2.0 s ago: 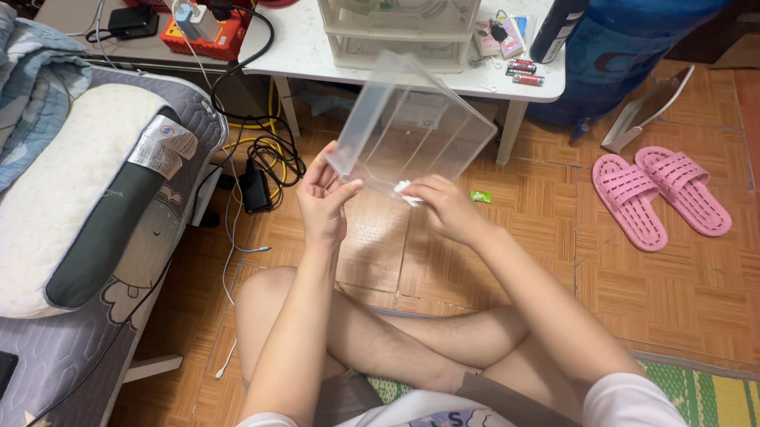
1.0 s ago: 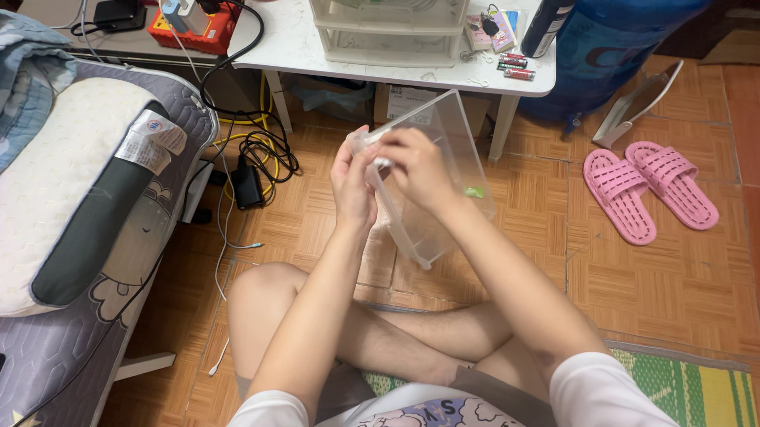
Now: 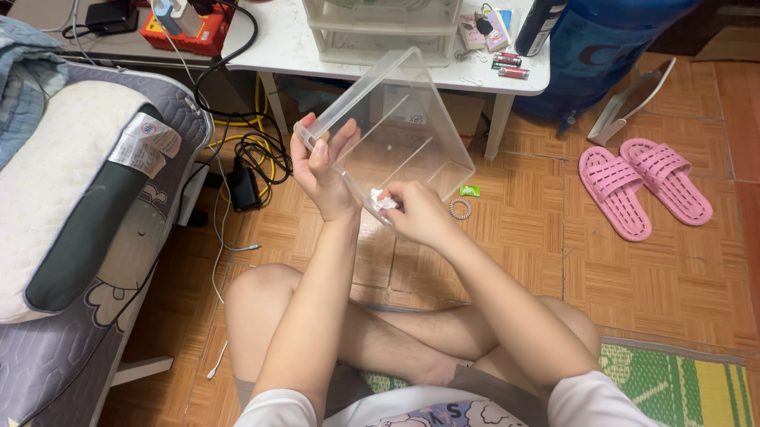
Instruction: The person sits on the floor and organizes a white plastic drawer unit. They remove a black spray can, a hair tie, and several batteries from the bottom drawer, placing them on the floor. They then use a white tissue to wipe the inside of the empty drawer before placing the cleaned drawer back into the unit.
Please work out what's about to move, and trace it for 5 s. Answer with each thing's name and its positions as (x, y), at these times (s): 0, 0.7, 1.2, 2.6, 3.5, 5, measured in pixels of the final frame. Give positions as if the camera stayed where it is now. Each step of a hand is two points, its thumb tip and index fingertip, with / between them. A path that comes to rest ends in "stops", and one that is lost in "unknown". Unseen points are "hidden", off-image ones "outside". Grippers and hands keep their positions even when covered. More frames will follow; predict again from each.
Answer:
clear plastic drawer: (389, 133) (394, 126) (414, 132) (383, 100) (421, 156) (425, 160)
crumpled white tissue: (382, 200) (387, 207) (385, 221) (410, 149) (399, 160) (436, 158)
left hand: (319, 141)/(313, 117) (322, 126)/(311, 93) (389, 144)/(346, 102) (356, 124)/(313, 97) (384, 158)/(381, 139) (396, 168)/(354, 132)
right hand: (384, 210)/(382, 201) (402, 227)/(387, 207) (389, 231)/(386, 213) (417, 156)/(410, 154) (403, 177)/(393, 170) (448, 167)/(443, 158)

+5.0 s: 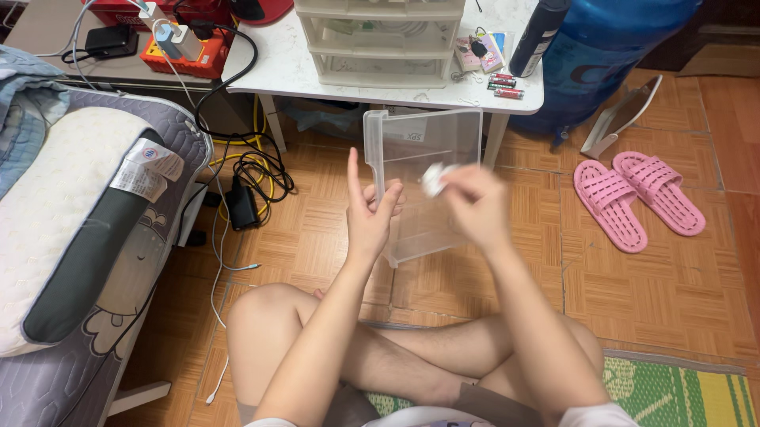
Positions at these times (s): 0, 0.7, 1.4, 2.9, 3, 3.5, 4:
clear plastic drawer: (424, 180) (416, 163) (414, 148) (366, 141) (365, 143) (410, 153) (415, 176)
crumpled white tissue: (435, 179) (398, 219) (426, 164) (416, 196) (408, 216) (485, 150) (527, 106)
left hand: (395, 189)/(353, 154) (391, 180)/(369, 155) (410, 176)/(369, 148) (322, 173)/(332, 175) (320, 170)/(331, 169) (357, 168)/(365, 160) (365, 171)/(370, 162)
right hand: (447, 187)/(441, 179) (409, 229)/(394, 225) (431, 184)/(426, 175) (421, 212)/(413, 203) (413, 225)/(408, 217) (490, 162)/(482, 148) (535, 111)/(536, 97)

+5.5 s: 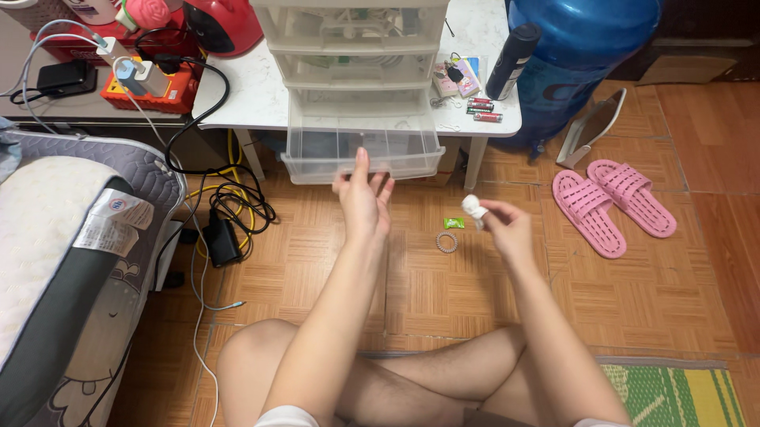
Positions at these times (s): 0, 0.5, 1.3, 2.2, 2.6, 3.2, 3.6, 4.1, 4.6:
clear plastic drawer: (361, 140) (353, 124) stops
crumpled white tissue: (474, 209) (496, 146) (459, 74) (462, 169) (407, 211) (425, 158) (430, 166) (413, 178) (444, 146)
pink wrapped flashcard pack: (444, 81) (444, 81) (446, 75) (428, 162) (397, 179) (403, 193) (407, 192) (408, 168) (419, 157)
left hand: (361, 153)/(345, 164) (360, 144)/(339, 160) (381, 206)/(371, 199) (422, 185)/(409, 157) (391, 196)/(406, 178) (388, 195)/(406, 185) (390, 189)/(400, 176) (397, 181)/(403, 158) (413, 165)/(403, 137)
right hand: (482, 211)/(479, 202) (507, 152)/(503, 138) (457, 82)/(469, 67) (446, 173)/(466, 157) (409, 231)/(403, 216) (435, 157)/(427, 150) (423, 180)/(427, 161) (410, 188)/(417, 175) (439, 145)/(443, 147)

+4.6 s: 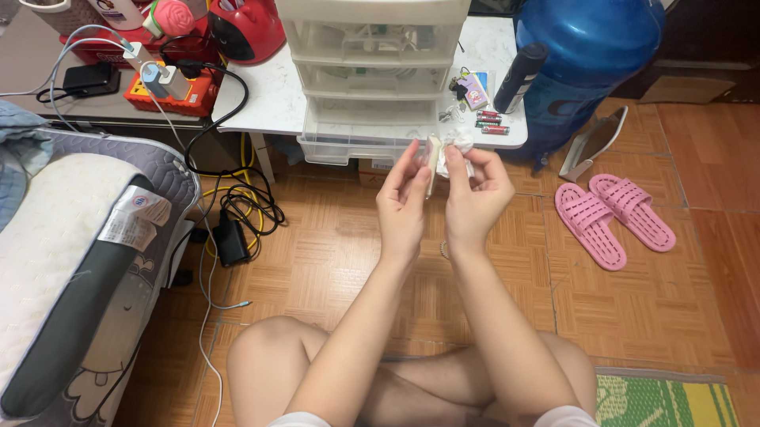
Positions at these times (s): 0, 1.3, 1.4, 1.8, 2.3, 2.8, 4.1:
crumpled white tissue: (456, 154) (427, 144) (433, 144) (428, 163) (453, 179) (432, 163) (431, 195)
pink wrapped flashcard pack: (433, 164) (421, 176) (425, 175) (415, 175) (421, 178) (422, 180) (407, 172)
left hand: (426, 171)/(418, 145) (413, 163)/(410, 143) (413, 166)/(412, 147) (407, 170)/(406, 154) (413, 179)/(404, 160) (415, 178)/(413, 161) (395, 168)/(394, 146)
right hand: (451, 154)/(456, 155) (420, 149)/(424, 139) (422, 145)/(426, 134) (423, 163)/(425, 152) (443, 181)/(443, 171) (429, 170)/(431, 156) (435, 202)/(428, 189)

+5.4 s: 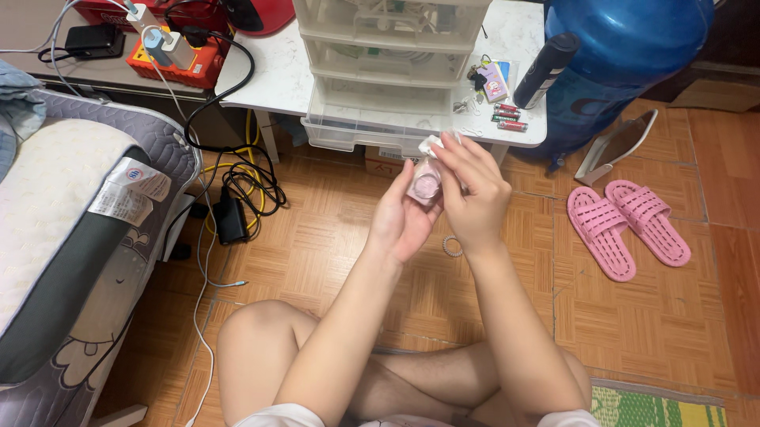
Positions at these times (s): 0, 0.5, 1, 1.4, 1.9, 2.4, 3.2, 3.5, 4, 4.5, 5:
crumpled white tissue: (431, 146) (428, 175) (478, 162) (451, 181) (429, 130) (381, 140) (370, 146) (365, 145) (494, 129) hidden hidden
pink wrapped flashcard pack: (425, 181) (430, 157) (415, 166) (407, 153) (406, 102) (360, 130) (339, 103) stops
purple flashcards on a ring: (494, 83) (494, 83) (494, 83) (494, 83) (494, 83) (494, 83) (494, 83) (494, 83) (494, 83) (494, 77) (503, 67)
left hand: (405, 165)/(433, 160) (406, 161)/(433, 151) (396, 165)/(408, 152) (400, 160)/(390, 131) (352, 153)/(343, 133) (329, 128)/(285, 130) (340, 149)/(318, 142) (339, 152)/(317, 147) (339, 165)/(302, 155) (338, 188)/(316, 182) (354, 205)/(337, 194)
right hand: (441, 164)/(436, 146) (432, 190)/(421, 181) (489, 163)/(493, 137) (469, 151)/(441, 147) (421, 94)/(416, 95) (362, 116)/(371, 119) (340, 116)/(340, 101) (333, 114)/(331, 96) (487, 72)/(487, 58) (490, 90)/(503, 66) (501, 82)/(519, 59)

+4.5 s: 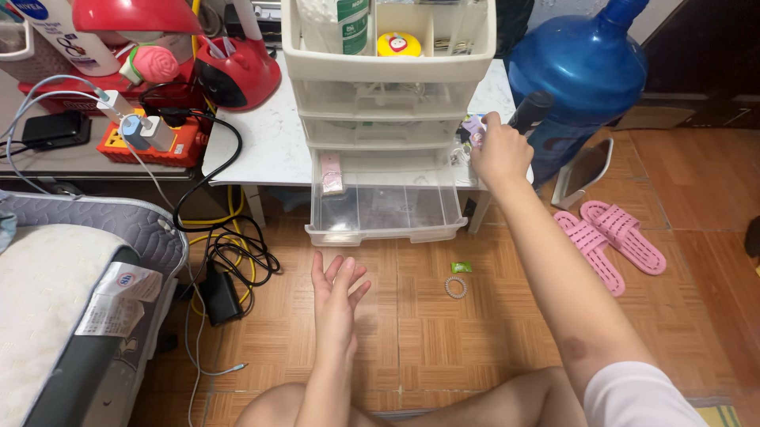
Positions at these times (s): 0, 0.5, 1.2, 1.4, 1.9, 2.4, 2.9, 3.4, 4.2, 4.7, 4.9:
crumpled white tissue: hidden hidden (479, 284) (473, 288) (499, 277) (488, 289) (470, 225) (474, 239) (451, 219) (497, 209) (440, 211)
purple flashcards on a ring: (476, 129) (487, 122) (471, 206) (458, 207) (470, 215) (455, 222) (441, 217) (440, 221) (433, 220) (435, 218) (428, 219)
left hand: (349, 263)/(318, 254) (366, 278)/(341, 263) (484, 238)/(461, 228) (469, 235)/(448, 226) (456, 222)/(452, 211) (443, 220)/(448, 192) (441, 220)/(438, 198) (423, 215)/(417, 198) (442, 232)/(424, 188) (433, 224)/(412, 172) (435, 224)/(415, 174)
right hand: (476, 142)/(485, 120) (489, 138)/(503, 116) (481, 241)/(485, 215) (471, 244)/(476, 219) (495, 237)/(498, 218) (483, 243)/(476, 224) (460, 223)/(462, 204) (488, 237)/(485, 222) (463, 244)/(447, 221) (516, 216)/(504, 187) (457, 235)/(444, 215)

